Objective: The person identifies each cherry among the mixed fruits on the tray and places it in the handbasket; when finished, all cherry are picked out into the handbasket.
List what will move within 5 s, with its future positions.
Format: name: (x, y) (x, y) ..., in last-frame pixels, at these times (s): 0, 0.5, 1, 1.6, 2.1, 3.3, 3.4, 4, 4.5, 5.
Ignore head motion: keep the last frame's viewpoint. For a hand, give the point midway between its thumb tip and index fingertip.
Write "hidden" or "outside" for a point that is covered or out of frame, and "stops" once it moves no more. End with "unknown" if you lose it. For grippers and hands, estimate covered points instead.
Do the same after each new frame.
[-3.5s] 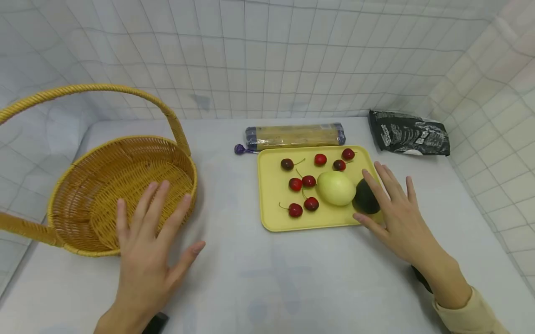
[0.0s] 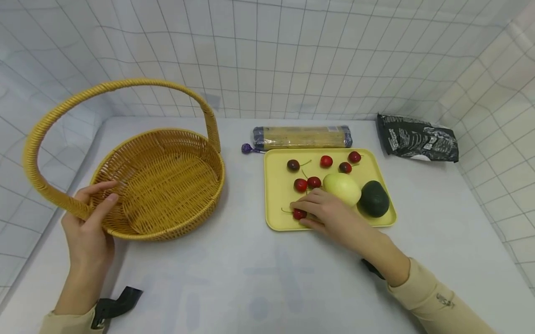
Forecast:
red cherry: (299, 213) (299, 213) (291, 207) (242, 177) (215, 172) (207, 188) (207, 189) (194, 168) stops
right hand: (287, 215) (286, 215) (280, 210) (230, 180) (203, 174) (188, 186) (187, 186) (211, 176) (253, 144) (270, 143)

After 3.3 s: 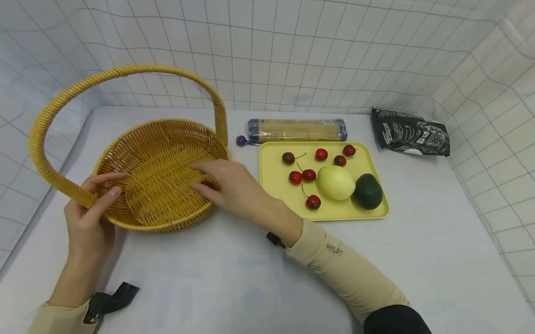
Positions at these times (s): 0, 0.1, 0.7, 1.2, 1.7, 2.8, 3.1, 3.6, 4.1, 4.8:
red cherry: (203, 180) (202, 181) (189, 160) stops
dark red cherry: (288, 158) (288, 158) (288, 158) (288, 158) (288, 158) (285, 158) (284, 156) (282, 151) (275, 147) (256, 144)
right hand: (184, 177) (182, 178) (207, 167) (249, 137) (266, 135) (277, 160) (277, 160) (275, 154) (266, 151) (247, 149)

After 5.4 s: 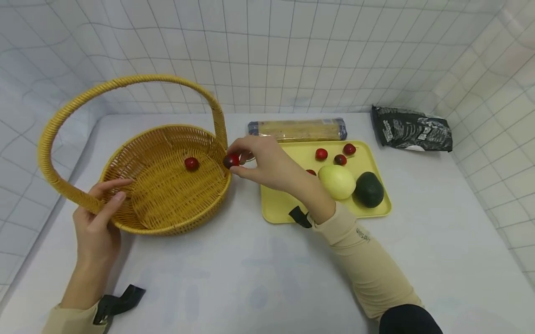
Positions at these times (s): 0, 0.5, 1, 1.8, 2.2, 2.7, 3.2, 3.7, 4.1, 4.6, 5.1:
dark red cherry: (231, 161) (225, 165) (222, 165) (192, 182) stops
right hand: (221, 165) (215, 170) (210, 168) (221, 160) (264, 139) (307, 119) (340, 116) (339, 138) (338, 152) (336, 152) (334, 150)

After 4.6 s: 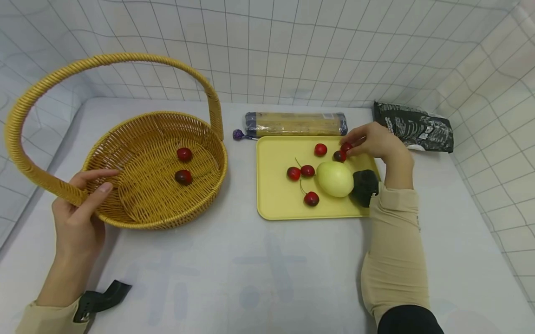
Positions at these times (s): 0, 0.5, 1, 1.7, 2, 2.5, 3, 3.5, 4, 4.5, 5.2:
yellow wicker handbasket: (155, 169) (155, 169) (155, 169) (155, 169) (155, 169) (160, 170) (172, 169) (183, 169) stops
red cherry: (346, 148) (345, 145) (339, 131) (297, 118) (277, 122) (250, 140) (240, 147) (230, 151) (236, 177) stops
left hand: (103, 178) (103, 177) (103, 177) (103, 177) (104, 178) (110, 178) (123, 181) (134, 186) stops
right hand: (336, 149) (334, 146) (327, 132) (286, 120) (266, 126) (239, 143) (229, 151) (219, 155) (225, 153) (257, 135) (280, 132)

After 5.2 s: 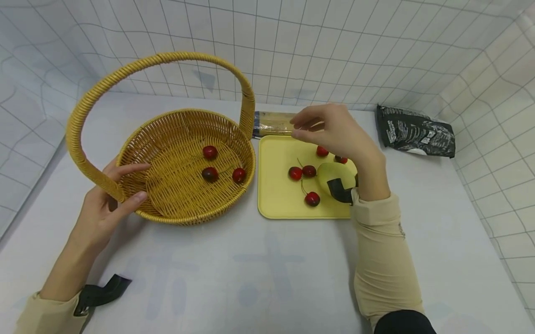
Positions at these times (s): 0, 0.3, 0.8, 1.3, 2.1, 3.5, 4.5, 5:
red cherry: (295, 173) (295, 173) (295, 173) (295, 171) (283, 153) (228, 164) (202, 148) (202, 148)
right hand: (284, 131) (283, 144) (285, 170) (284, 175) (270, 157) (214, 168) (221, 156) (252, 139)

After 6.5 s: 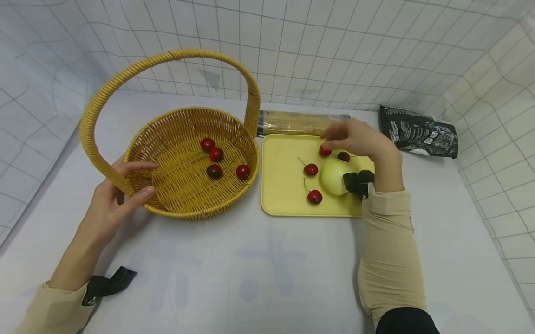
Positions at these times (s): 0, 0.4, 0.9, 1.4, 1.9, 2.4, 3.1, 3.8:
bright red cherry: (325, 150) (323, 151) (318, 149) (316, 142) (303, 141) (284, 141) (249, 162) (216, 169)
right hand: (314, 143) (311, 151) (306, 151) (303, 143) (290, 142) (270, 144) (235, 163) (203, 170)

